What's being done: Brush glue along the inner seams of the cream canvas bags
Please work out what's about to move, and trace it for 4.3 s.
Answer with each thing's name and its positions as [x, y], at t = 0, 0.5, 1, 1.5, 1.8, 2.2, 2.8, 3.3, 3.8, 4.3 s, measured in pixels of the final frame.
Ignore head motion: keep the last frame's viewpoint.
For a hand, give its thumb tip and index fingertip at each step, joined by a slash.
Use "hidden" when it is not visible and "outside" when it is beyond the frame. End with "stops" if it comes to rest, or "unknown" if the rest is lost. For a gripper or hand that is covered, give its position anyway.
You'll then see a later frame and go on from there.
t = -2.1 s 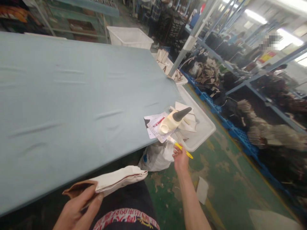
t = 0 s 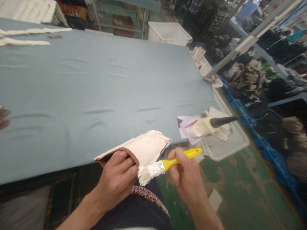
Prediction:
yellow-handled glue brush: [169, 164] [173, 156] [169, 158] [189, 174] [194, 175] [186, 174] [198, 175] [207, 198] [194, 202] [206, 194]
cream canvas bag with brown trim: [137, 151] [136, 151] [135, 149] [135, 148] [131, 151] [132, 152] [131, 156] [146, 168] [136, 177] [140, 180]
left hand: [135, 168]/[146, 169] [135, 167]/[146, 167] [134, 164]/[143, 168] [134, 162]/[142, 165] [132, 164]/[139, 168] [132, 166]/[139, 168] [131, 167]/[136, 174] [132, 154]/[141, 149] [132, 171]/[140, 168] [127, 174]/[139, 166]
right hand: [181, 147]/[173, 158] [179, 144]/[172, 154] [178, 147]/[169, 154] [183, 169]/[180, 165] [181, 165]/[181, 165] [174, 165]/[172, 168] [199, 170]/[188, 171] [207, 193]/[189, 179] [192, 195]/[178, 182] [219, 198]/[192, 178]

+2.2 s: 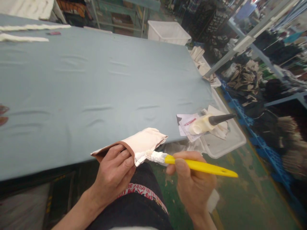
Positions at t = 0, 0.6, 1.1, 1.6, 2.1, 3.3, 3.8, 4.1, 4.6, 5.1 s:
yellow-handled glue brush: [185, 164] [196, 164] [205, 179] [193, 182] [204, 175] [181, 187] [176, 179] [188, 165] [192, 178] [162, 168]
cream canvas bag with brown trim: [133, 146] [132, 150] [147, 158] [138, 166] [142, 168] [138, 165] [136, 163] [134, 162] [135, 164] [133, 164]
left hand: [133, 159]/[139, 161] [132, 160]/[137, 167] [134, 144]/[142, 141] [134, 160]/[142, 158] [130, 162]/[140, 156] [127, 155]/[134, 149] [127, 159]/[138, 153] [121, 157]/[130, 152] [120, 158]/[127, 155] [122, 158]/[129, 154]
right hand: [174, 155]/[172, 158] [197, 159]/[187, 161] [204, 173]/[188, 164] [191, 174]/[178, 167] [215, 175]/[191, 163] [180, 184]/[173, 172] [185, 174]/[171, 170] [201, 163]/[181, 161] [197, 173]/[181, 169] [175, 167]/[161, 164]

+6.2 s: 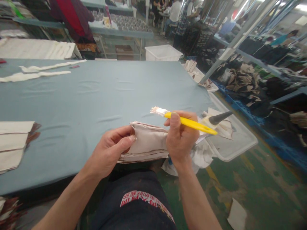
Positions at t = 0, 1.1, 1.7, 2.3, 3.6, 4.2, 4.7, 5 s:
yellow-handled glue brush: [181, 120] [189, 114] [201, 135] [207, 157] [184, 144] [170, 135] [161, 131] [162, 132]
cream canvas bag with brown trim: [148, 142] [153, 146] [149, 161] [147, 155] [144, 144] [147, 146] [145, 144] [144, 146]
left hand: [137, 137]/[142, 135] [145, 158]/[144, 170] [143, 164]/[139, 179] [146, 168]/[153, 172] [145, 154]/[151, 155] [148, 157]/[155, 157] [147, 154]/[151, 160] [146, 156]/[149, 162]
right hand: [174, 113]/[172, 116] [187, 104]/[182, 112] [208, 127]/[194, 133] [202, 148]/[193, 158] [181, 133]/[182, 149] [166, 120]/[169, 136] [159, 117]/[163, 134] [162, 119]/[163, 135]

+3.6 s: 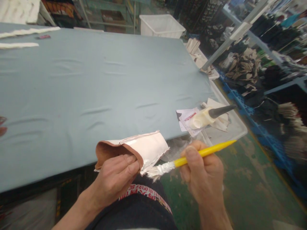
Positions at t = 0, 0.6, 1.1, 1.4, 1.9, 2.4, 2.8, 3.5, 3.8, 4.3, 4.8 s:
yellow-handled glue brush: [189, 159] [170, 144] [158, 142] [160, 144] [173, 143] [169, 154] [168, 161] [194, 151] [210, 165] [196, 175] [230, 203]
cream canvas bag with brown trim: [135, 152] [139, 156] [137, 153] [135, 153] [136, 153] [138, 156] [137, 160] [149, 165] [148, 167] [153, 209] [147, 191]
left hand: [136, 167]/[145, 168] [141, 172]/[149, 170] [139, 168]/[144, 173] [138, 167]/[142, 173] [136, 166]/[140, 171] [138, 168]/[143, 173] [138, 173]/[142, 182] [138, 155]/[137, 169] [138, 154]/[144, 158] [141, 171]/[146, 172] [143, 166]/[149, 154]
right hand: [186, 146]/[185, 163] [166, 126]/[168, 142] [156, 124]/[161, 142] [160, 127]/[160, 144] [181, 133]/[173, 142] [175, 143]/[168, 153] [174, 148]/[168, 157] [210, 141]/[192, 149] [229, 161]/[198, 160] [183, 169]/[184, 177] [207, 193]/[202, 194]

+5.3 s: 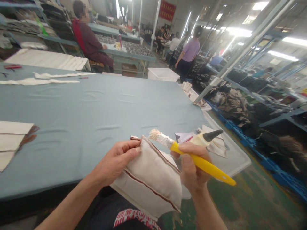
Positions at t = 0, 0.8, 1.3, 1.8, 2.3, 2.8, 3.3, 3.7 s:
yellow-handled glue brush: [188, 155] [197, 158] [181, 155] [177, 155] [171, 150] [175, 143] [181, 129] [189, 144]
cream canvas bag with brown trim: [150, 178] [145, 157] [148, 162] [149, 153] [149, 149] [152, 156] [145, 157] [137, 169]
left hand: [146, 149]/[149, 151] [142, 173]/[150, 177] [145, 174]/[154, 171] [148, 167]/[156, 166] [149, 162]/[157, 161] [147, 154]/[153, 153] [134, 164]/[137, 171] [132, 173]/[127, 185]
right hand: [180, 154]/[177, 151] [199, 151]/[191, 155] [178, 148]/[177, 158] [179, 147]/[176, 156] [167, 150]/[163, 147] [172, 141]/[168, 138] [177, 123]/[173, 124] [189, 138]/[180, 138]

